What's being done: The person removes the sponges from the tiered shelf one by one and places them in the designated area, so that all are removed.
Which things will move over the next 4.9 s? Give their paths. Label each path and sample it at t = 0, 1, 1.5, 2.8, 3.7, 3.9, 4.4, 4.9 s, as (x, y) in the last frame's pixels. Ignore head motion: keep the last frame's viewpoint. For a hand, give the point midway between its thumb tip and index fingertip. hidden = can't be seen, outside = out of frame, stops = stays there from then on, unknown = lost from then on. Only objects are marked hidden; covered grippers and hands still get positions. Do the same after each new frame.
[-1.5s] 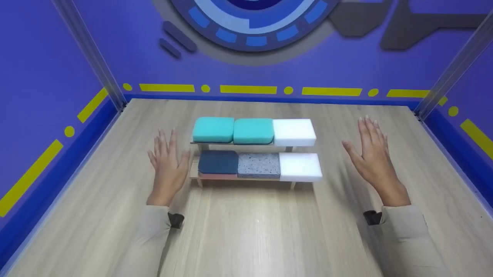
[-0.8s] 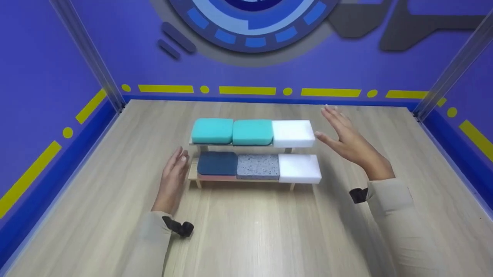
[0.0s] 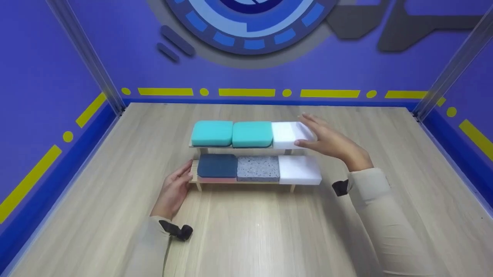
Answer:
white sponge: (293, 135) (296, 136) (304, 134) (334, 143) (334, 154) stops

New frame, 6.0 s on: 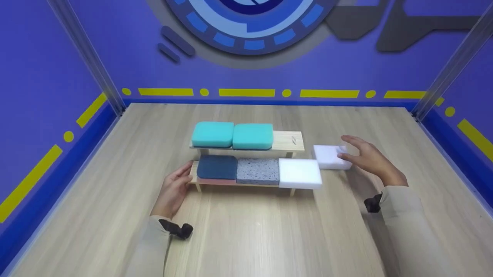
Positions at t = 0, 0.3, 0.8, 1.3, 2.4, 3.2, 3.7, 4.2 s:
right hand: (342, 149) (339, 142) (327, 132) (310, 130) (267, 136) (260, 138) stops

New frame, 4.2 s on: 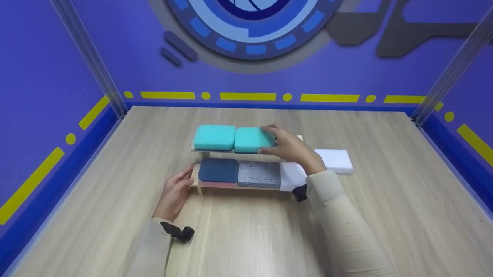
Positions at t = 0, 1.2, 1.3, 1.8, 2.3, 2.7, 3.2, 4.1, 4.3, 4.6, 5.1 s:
teal sponge: (255, 140) (263, 139) (265, 139) (272, 138) (282, 138) (291, 137) (299, 137) (314, 138) (319, 139) (325, 139) (336, 141)
right hand: (262, 142) (271, 141) (272, 140) (280, 140) (290, 139) (299, 138) (308, 139) (324, 140) (328, 141) (333, 141) (343, 144)

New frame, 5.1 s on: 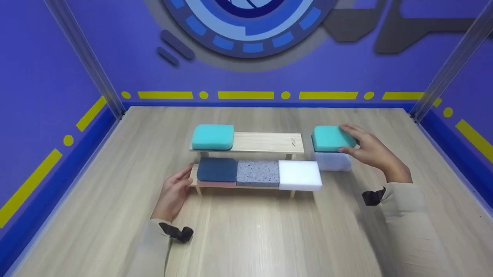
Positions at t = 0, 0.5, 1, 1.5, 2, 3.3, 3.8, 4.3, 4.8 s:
teal sponge: (334, 138) (346, 143) (352, 145) (359, 148) hidden (371, 155) (369, 159) stops
right hand: (342, 141) (353, 146) (360, 148) (367, 150) unknown

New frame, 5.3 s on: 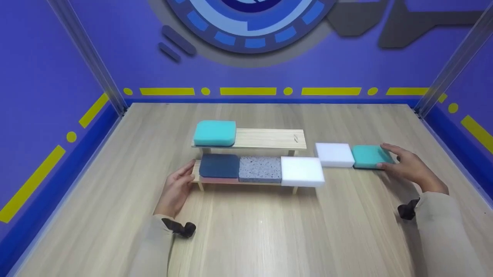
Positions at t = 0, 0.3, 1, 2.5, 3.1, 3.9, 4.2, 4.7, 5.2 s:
right hand: (380, 158) (381, 154) (377, 141) (324, 126) (295, 127) (261, 131) (253, 131) (239, 132) (228, 135)

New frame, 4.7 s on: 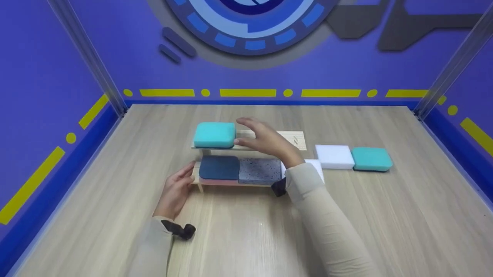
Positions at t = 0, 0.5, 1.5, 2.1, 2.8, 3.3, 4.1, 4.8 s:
teal sponge: (214, 135) (214, 135) (215, 135) (218, 137) (223, 138) (229, 138) (242, 134) (262, 131)
right hand: (239, 134) (227, 137) (227, 138) (230, 141) (235, 141) (241, 141) (254, 138) (276, 134)

